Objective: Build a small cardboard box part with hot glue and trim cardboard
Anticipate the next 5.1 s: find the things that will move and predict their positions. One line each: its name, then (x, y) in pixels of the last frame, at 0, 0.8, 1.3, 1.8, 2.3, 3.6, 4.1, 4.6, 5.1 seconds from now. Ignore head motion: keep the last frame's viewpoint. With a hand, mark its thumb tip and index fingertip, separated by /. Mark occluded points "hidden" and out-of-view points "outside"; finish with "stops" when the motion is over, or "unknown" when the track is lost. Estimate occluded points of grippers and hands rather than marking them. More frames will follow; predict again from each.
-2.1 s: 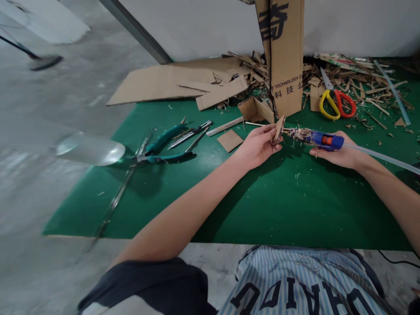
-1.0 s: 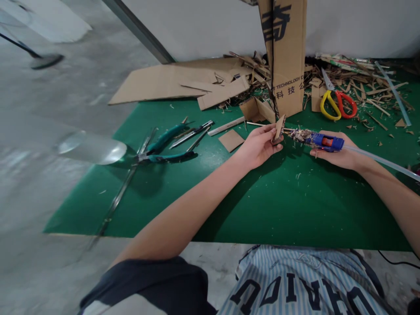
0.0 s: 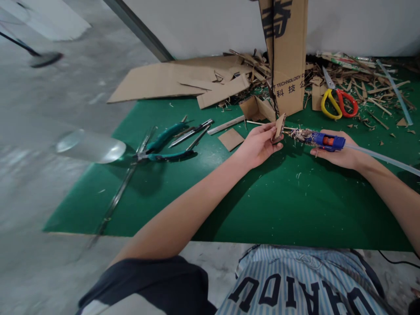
right hand: (307, 155)/(317, 149) (307, 156)/(318, 153) (306, 155)/(318, 151) (307, 152)/(312, 147) (307, 151)/(313, 144) (307, 157)/(318, 151) (308, 145)/(316, 141) stops

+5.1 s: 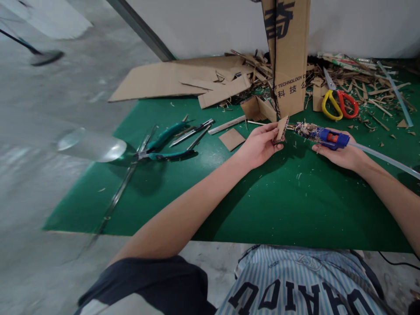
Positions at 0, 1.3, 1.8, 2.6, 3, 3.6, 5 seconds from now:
blue hot glue gun: (329, 137) (327, 141) (326, 145) (326, 147) (343, 116) (347, 109) (348, 112)
small flat cardboard panel: (282, 129) (281, 128) (281, 127) (281, 128) (280, 128) (274, 121) (235, 108)
L-shaped cardboard box part: (259, 108) (259, 108) (259, 108) (259, 108) (259, 108) (259, 108) (277, 102)
left hand: (280, 131)/(284, 124) (279, 131)/(283, 124) (279, 130)/(283, 124) (278, 130)/(284, 124) (280, 128)/(282, 121) (273, 127)/(264, 120) (229, 111)/(235, 108)
right hand: (308, 148)/(315, 143) (307, 153)/(320, 151) (307, 156)/(323, 153) (308, 160)/(318, 154) (334, 127)/(340, 112) (347, 125)/(361, 104) (286, 93)/(284, 90)

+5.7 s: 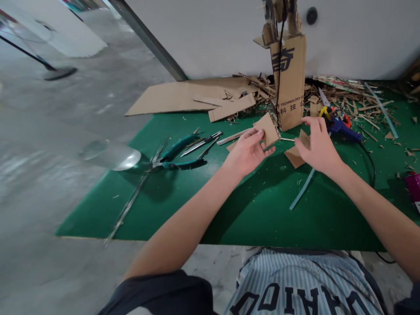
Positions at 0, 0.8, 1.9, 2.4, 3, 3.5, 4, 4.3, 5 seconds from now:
small flat cardboard panel: (266, 129) (275, 139) (281, 145) (281, 146) stops
left hand: (267, 129)/(263, 129) (273, 136)/(271, 136) (281, 143)/(280, 141) (283, 143)/(280, 142) stops
right hand: (297, 139)/(299, 120) (291, 159)/(294, 127) (288, 162)/(287, 130) (288, 162)/(287, 131) (287, 163)/(287, 131) (287, 163)/(287, 131) (287, 162)/(288, 130) (286, 167)/(288, 129) (292, 154)/(288, 143)

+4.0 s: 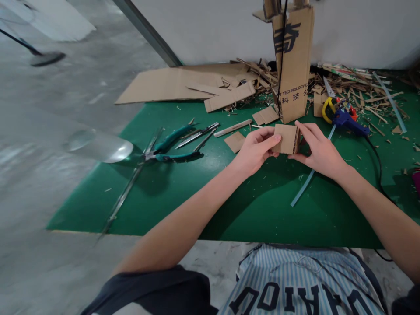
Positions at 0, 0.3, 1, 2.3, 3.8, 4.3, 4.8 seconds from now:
right hand: (289, 156)/(290, 121) (288, 161)/(291, 120) (294, 147)/(291, 136) stops

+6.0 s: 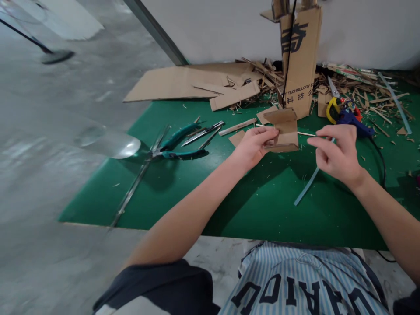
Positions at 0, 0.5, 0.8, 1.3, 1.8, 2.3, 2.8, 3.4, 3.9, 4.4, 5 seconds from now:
small flat cardboard panel: (281, 118) (279, 117) (281, 117) (280, 115) (289, 129) (286, 129) (286, 127) (285, 129) (285, 129) (284, 122) (272, 112)
L-shaped cardboard box part: (285, 139) (284, 137) (287, 138) (288, 138) (290, 147) (289, 147) (290, 147) (292, 150) (293, 150) (296, 140) (289, 121)
left hand: (281, 132)/(277, 134) (278, 130)/(271, 130) (279, 129)/(273, 129) (279, 128)/(273, 129) (284, 140)/(273, 133) (283, 138)/(277, 139) (276, 141)/(284, 133) (285, 148)/(284, 139) (286, 147)/(284, 138) (283, 142)/(280, 134) (277, 127)/(267, 123)
right hand: (315, 143)/(301, 141) (323, 125)/(319, 124) (344, 121)/(345, 109) (352, 128)/(359, 113) (345, 130)/(353, 115) (300, 149)/(296, 137) (300, 150)/(295, 150) (298, 152)/(296, 149) (299, 151)/(296, 148) (309, 141)/(300, 126) (315, 139)/(310, 139)

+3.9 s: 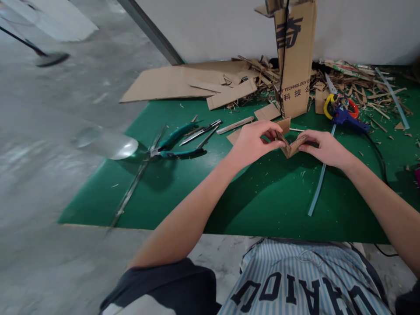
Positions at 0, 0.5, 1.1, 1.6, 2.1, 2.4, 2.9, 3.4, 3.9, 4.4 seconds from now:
small flat cardboard panel: (283, 126) (281, 119) (269, 109) (251, 95) (261, 102) (265, 105) (268, 109) (268, 109) (267, 107) (265, 104)
L-shaped cardboard box part: (291, 147) (294, 138) (286, 118) (269, 99) (281, 109) (286, 118) (289, 121) (289, 122) (289, 119) (285, 111)
thin wooden stick: (292, 129) (292, 129) (296, 132) (298, 130) (382, 80) (333, 136) (329, 140) (329, 141) (329, 140) (326, 139)
left hand: (284, 144)/(282, 135) (281, 139)/(278, 131) (275, 124)/(265, 120) (258, 108)/(252, 109) (268, 118)/(259, 113) (272, 126)/(264, 118) (276, 130)/(269, 122) (277, 130)/(269, 122) (275, 128)/(266, 119) (272, 121)/(264, 118)
right hand: (297, 148)/(294, 145) (307, 137)/(297, 123) (313, 136)/(309, 136) (309, 133)/(308, 133) (355, 99)/(329, 90) (308, 133)/(302, 136) (305, 136)/(300, 142) (306, 137)/(302, 141) (307, 137)/(302, 140) (309, 135)/(302, 135)

